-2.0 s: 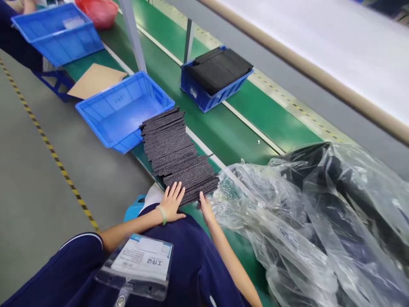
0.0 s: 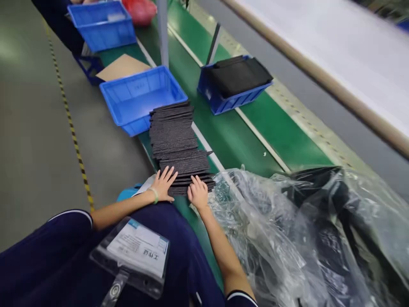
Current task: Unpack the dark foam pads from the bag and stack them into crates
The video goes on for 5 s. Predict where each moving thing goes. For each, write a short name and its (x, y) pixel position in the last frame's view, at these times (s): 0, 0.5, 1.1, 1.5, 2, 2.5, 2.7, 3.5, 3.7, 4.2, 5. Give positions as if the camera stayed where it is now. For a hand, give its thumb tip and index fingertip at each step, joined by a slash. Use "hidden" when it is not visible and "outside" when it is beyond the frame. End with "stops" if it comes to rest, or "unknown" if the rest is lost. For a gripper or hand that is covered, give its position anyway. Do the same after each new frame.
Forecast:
row of dark foam pads: (177, 148) (177, 149) (177, 150) (177, 151) (177, 151) (178, 153) (178, 152) (178, 153) (178, 153) stops
right hand: (188, 187)/(188, 186) (183, 183)/(189, 170) (183, 184)/(186, 179) (182, 179)/(186, 167) (181, 177)/(185, 171) (180, 171)/(185, 164) (179, 169)/(183, 164) (179, 163)/(184, 158) (179, 162)/(184, 158) (178, 157)/(183, 149) (178, 155)/(182, 146)

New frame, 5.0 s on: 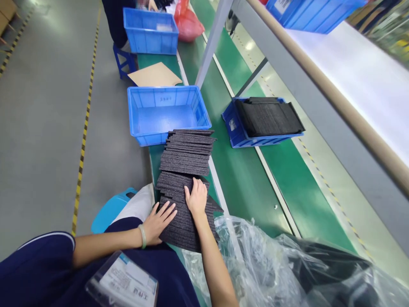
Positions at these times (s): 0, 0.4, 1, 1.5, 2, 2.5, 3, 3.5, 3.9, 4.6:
right hand: (186, 185)/(193, 176) (186, 181)/(192, 174) (186, 173)/(194, 163) (186, 170)/(192, 164) (187, 162)/(192, 157) (186, 157)/(196, 149) (187, 153)/(192, 154) (188, 152)/(197, 146) (187, 153)/(198, 144) (188, 144)/(194, 143)

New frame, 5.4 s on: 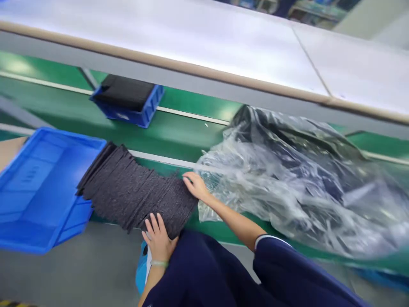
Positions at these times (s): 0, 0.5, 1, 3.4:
row of dark foam pads: (135, 192) (137, 192) (140, 194) (148, 194)
large clear plastic bag of foam pads: (300, 181) (326, 189) (310, 188) (317, 197)
right hand: (184, 177)/(181, 176) (243, 181)/(242, 173) (257, 209)/(258, 213) (243, 195)/(236, 183)

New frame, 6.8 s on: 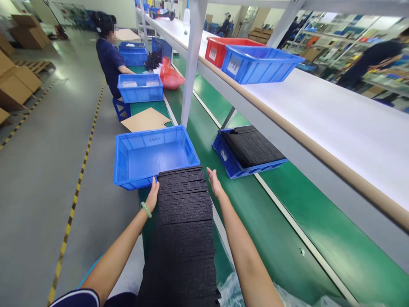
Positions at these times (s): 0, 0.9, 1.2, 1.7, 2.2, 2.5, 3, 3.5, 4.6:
right hand: (214, 168)/(206, 167) outside outside outside outside outside/(192, 295) outside/(186, 299) (179, 297)/(191, 271) outside

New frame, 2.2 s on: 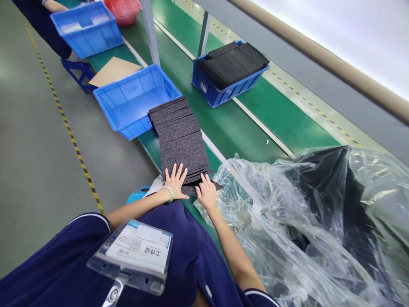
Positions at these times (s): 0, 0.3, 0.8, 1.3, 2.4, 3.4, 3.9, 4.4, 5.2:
right hand: (196, 186)/(197, 186) (195, 183)/(198, 173) (192, 178)/(195, 176) (190, 174)/(194, 162) (207, 193)/(208, 181) (201, 185)/(202, 187) (199, 181)/(201, 172) (196, 173)/(198, 167) (192, 169)/(194, 171)

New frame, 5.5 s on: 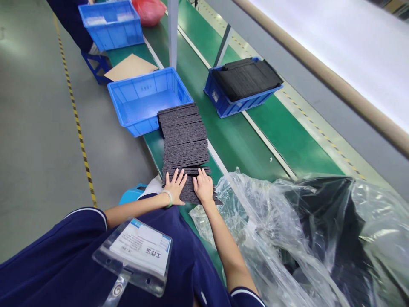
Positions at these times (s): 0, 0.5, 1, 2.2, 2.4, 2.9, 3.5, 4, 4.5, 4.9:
row of dark foam pads: (185, 152) (186, 152) (186, 154) (186, 160) stops
left hand: (184, 203)/(187, 175) (184, 203)/(187, 174) (181, 209)/(187, 179) (185, 154)/(180, 140) (184, 154)/(180, 140) unknown
right hand: (194, 178)/(195, 179) (191, 173)/(194, 165) (190, 173)/(193, 171) (187, 165)/(190, 163) (187, 161)/(191, 152) (185, 158)/(188, 158) (186, 153)/(189, 146) (186, 152)/(189, 147) (186, 146)/(189, 144) (186, 144)/(188, 146)

